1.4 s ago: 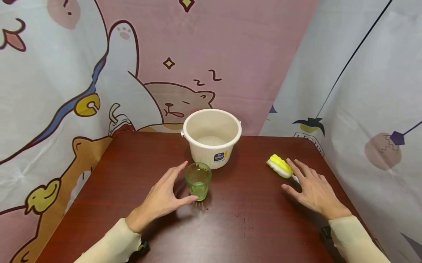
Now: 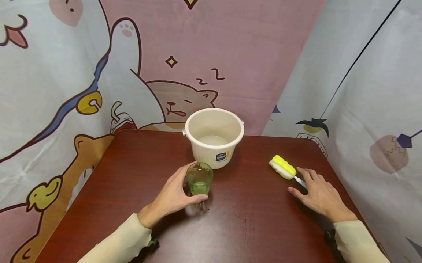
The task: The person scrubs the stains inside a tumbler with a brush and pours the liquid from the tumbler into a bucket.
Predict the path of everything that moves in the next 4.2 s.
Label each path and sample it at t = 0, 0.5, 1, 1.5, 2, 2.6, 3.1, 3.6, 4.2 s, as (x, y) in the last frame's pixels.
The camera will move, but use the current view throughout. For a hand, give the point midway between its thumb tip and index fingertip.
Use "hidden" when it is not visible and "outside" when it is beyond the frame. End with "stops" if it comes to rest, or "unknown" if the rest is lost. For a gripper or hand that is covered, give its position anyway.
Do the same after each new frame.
right hand: (297, 179) (299, 180) (301, 181) (301, 182) (301, 182) (304, 183) (305, 183) (306, 185) (307, 186)

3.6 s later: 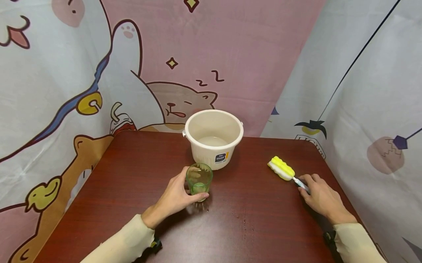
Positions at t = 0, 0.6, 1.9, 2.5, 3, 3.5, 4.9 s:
yellow sponge brush with light blue handle: (299, 183) (299, 183) (301, 181) (302, 181) (300, 180) (297, 177) (283, 170)
right hand: (305, 186) (306, 187) (307, 185) (307, 185) (305, 182) (300, 180) (288, 170)

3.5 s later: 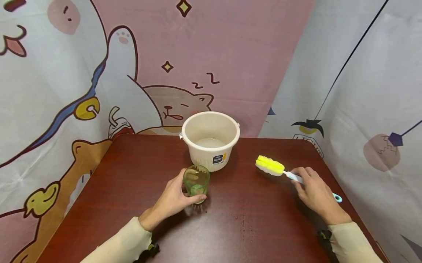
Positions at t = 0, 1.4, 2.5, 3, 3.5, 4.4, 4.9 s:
yellow sponge brush with light blue handle: (294, 177) (279, 170) (262, 164) (251, 160) (238, 160) (220, 159) (211, 162)
right hand: (298, 179) (284, 170) (268, 163) (257, 159) (247, 158) (228, 154) (221, 153)

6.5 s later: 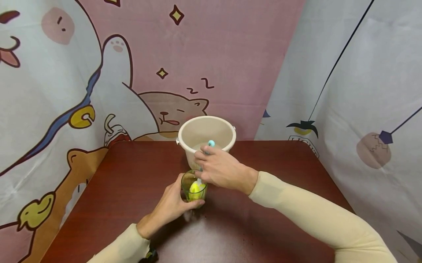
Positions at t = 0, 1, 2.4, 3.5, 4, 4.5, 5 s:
right hand: (206, 171) (206, 170) (199, 160) (209, 163) (209, 163) (207, 165) (204, 161)

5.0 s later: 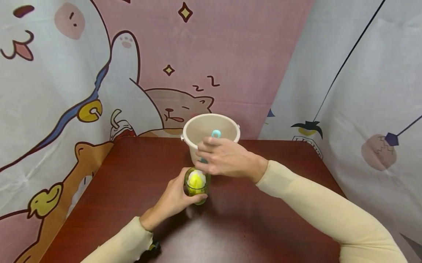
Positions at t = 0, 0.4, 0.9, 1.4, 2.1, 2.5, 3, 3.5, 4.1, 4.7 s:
right hand: (208, 157) (208, 158) (211, 159) (213, 166) (212, 160) (209, 159) (206, 159) (208, 157) (212, 159) (213, 167)

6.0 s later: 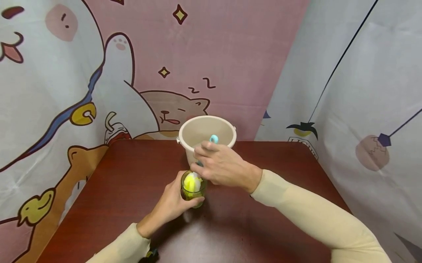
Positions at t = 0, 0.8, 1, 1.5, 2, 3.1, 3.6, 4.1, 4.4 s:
yellow sponge brush with light blue handle: (199, 169) (199, 168) (200, 168) (201, 172) (199, 174) (197, 170) (197, 177) (197, 177) (196, 174)
right hand: (207, 163) (206, 163) (209, 163) (208, 169) (207, 168) (202, 164) (201, 175) (201, 173) (201, 165)

